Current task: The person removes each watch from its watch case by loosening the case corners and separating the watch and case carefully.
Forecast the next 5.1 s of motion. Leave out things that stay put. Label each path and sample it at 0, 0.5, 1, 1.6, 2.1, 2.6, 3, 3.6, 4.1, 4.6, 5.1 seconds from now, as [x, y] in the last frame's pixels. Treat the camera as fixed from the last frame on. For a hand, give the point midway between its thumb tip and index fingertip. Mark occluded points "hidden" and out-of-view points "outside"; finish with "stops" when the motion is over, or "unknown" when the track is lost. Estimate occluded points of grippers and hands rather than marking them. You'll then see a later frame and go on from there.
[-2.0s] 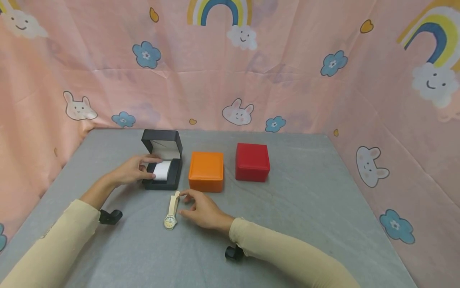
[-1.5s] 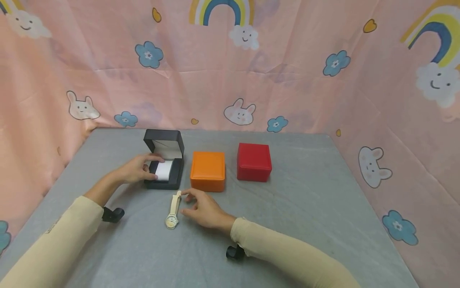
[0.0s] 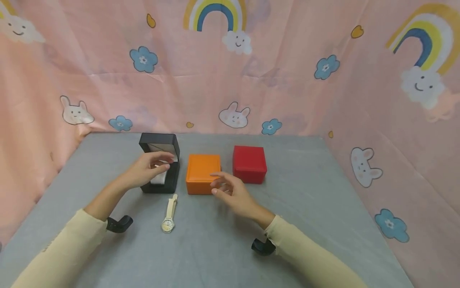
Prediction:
left hand: [179, 162] [191, 164] [204, 168] stops
right hand: [217, 182] [228, 177] [224, 177] stops

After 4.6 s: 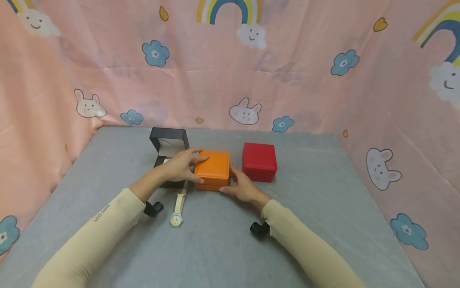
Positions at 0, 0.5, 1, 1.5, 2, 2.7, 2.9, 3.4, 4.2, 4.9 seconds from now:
orange watch box: [213, 170] [212, 170] [213, 168] [213, 168] [213, 163] stops
left hand: [214, 167] [214, 165] [214, 160] [216, 151] [211, 136] [208, 146] [204, 149] [202, 155] [216, 168] [217, 169]

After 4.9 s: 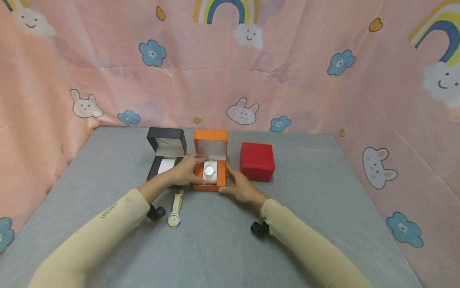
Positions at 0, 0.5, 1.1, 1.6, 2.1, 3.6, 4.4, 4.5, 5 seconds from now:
right hand: [229, 175] [229, 175] [229, 176] [229, 175] [229, 175] [230, 163] [221, 171] [220, 171] [216, 172]

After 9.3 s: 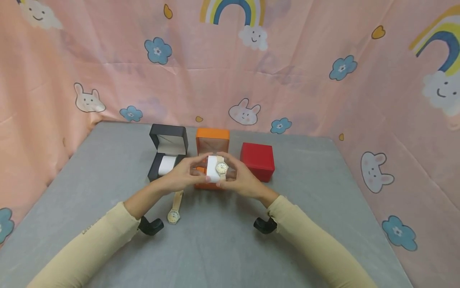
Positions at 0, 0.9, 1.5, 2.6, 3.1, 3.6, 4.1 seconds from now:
right hand: [222, 168] [224, 166] [226, 168] [231, 158] stops

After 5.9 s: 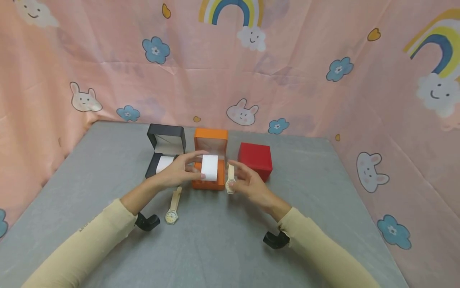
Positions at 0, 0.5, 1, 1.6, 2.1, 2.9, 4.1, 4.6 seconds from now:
cream strap wristwatch: [231, 180] [230, 189] [228, 197] [223, 207] [220, 211] stops
right hand: [234, 172] [235, 181] [234, 188] [228, 199] [224, 208] [223, 210] [226, 206] [230, 200]

